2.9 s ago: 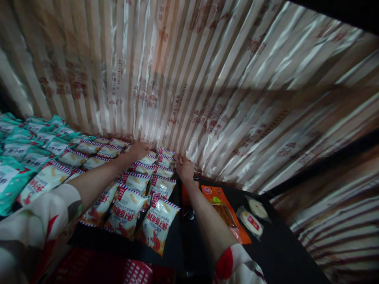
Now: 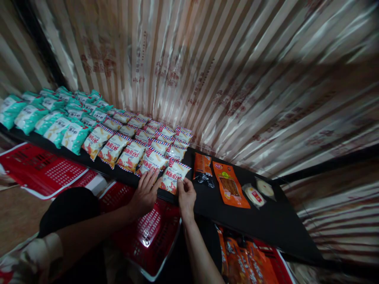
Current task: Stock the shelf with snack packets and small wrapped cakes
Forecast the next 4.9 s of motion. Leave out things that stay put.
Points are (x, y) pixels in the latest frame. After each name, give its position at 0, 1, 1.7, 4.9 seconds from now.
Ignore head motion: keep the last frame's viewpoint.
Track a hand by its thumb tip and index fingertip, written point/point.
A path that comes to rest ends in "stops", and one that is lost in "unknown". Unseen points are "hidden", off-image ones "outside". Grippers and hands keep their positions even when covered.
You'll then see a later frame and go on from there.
small orange and black snack packet: (203, 169) (203, 169) (203, 169) (223, 218)
white shrimp chip bag with striped edges: (174, 177) (169, 173) (169, 170) (168, 174)
left hand: (155, 190)/(163, 179) (154, 186)/(158, 173) (157, 184)/(159, 170) outside
right hand: (180, 179)/(180, 178) (172, 180)/(174, 179) (178, 172)/(180, 164) (239, 246)/(242, 242)

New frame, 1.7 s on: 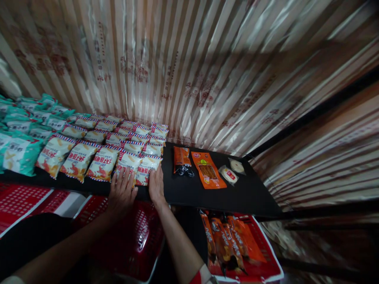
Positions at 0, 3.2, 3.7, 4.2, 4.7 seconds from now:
small orange and black snack packet: (182, 160) (196, 195) (215, 220) (205, 211) (199, 203)
left hand: (136, 187)/(135, 172) outside (235, 247)/(237, 250) (229, 233)/(226, 231) unknown
right hand: (155, 169)/(158, 161) (220, 223)/(221, 219) (254, 249)/(256, 248) (245, 229)/(243, 223) (237, 213)/(235, 216)

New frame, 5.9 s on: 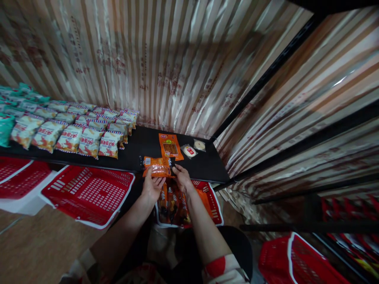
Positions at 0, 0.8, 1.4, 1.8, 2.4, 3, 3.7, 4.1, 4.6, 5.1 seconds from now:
small orange and black snack packet: (157, 167) (149, 167) (143, 166) (146, 166) (146, 166) (144, 164) (144, 161) (142, 149) (140, 146) (141, 143)
left hand: (152, 167)/(155, 168) (144, 173)/(142, 169) (142, 173)/(137, 167) (143, 173)/(140, 169) (144, 165)/(145, 167) (143, 162)/(142, 166) (140, 163)/(137, 161) (141, 152)/(141, 155) (145, 151)/(143, 151) (141, 144)/(143, 147)
right hand: (172, 167)/(172, 164) (166, 157)/(168, 158) (156, 156)/(156, 160) (152, 160)/(154, 161) (149, 160)/(152, 158) (148, 163)/(147, 163) (142, 164)/(146, 158) (145, 153)/(147, 148) (147, 152)/(145, 149) (148, 144)/(148, 146)

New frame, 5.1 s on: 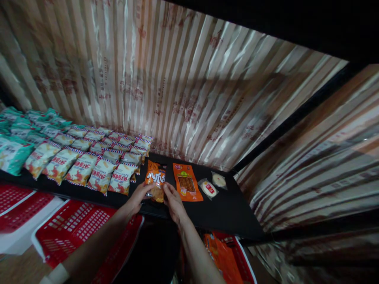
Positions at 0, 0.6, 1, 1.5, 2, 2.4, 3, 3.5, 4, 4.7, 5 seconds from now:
small orange and black snack packet: (155, 180) (158, 173) (160, 167) (163, 159) (163, 153) (161, 151) (158, 149) stops
left hand: (156, 183)/(157, 183) (160, 175)/(156, 176) (156, 172)/(152, 169) (154, 171)/(157, 163) stops
right hand: (164, 185)/(162, 184) (162, 180)/(162, 182) (163, 173)/(163, 175) (165, 164)/(164, 166) (165, 158)/(163, 160) (163, 156)/(162, 158) (162, 155)/(163, 154) (160, 155)/(163, 152) (158, 156)/(164, 152) (157, 158)/(161, 152) (157, 159)/(159, 154)

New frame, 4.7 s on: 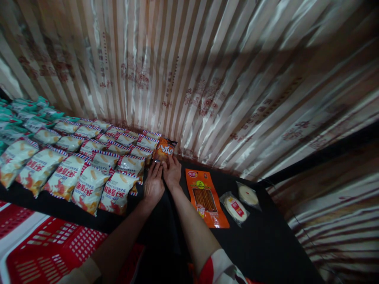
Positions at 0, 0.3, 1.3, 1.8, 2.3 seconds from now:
left hand: (158, 178)/(164, 166) (158, 178)/(164, 167) (174, 203)/(182, 193) outside outside

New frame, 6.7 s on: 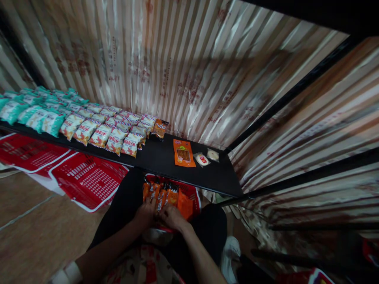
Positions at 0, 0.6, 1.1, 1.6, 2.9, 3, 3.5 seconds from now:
bunch of orange and black snack packets: (158, 198) (160, 196) (158, 194) (157, 195) (161, 191) stops
left hand: (152, 211)/(154, 203) (151, 205)/(155, 199) (147, 202)/(151, 197) (146, 200)/(148, 194) (157, 186)/(157, 185) (158, 184)/(160, 184) (154, 177)/(158, 184)
right hand: (162, 213)/(161, 217) (165, 210)/(162, 214) (160, 211)/(156, 211) (162, 201)/(158, 206) unknown

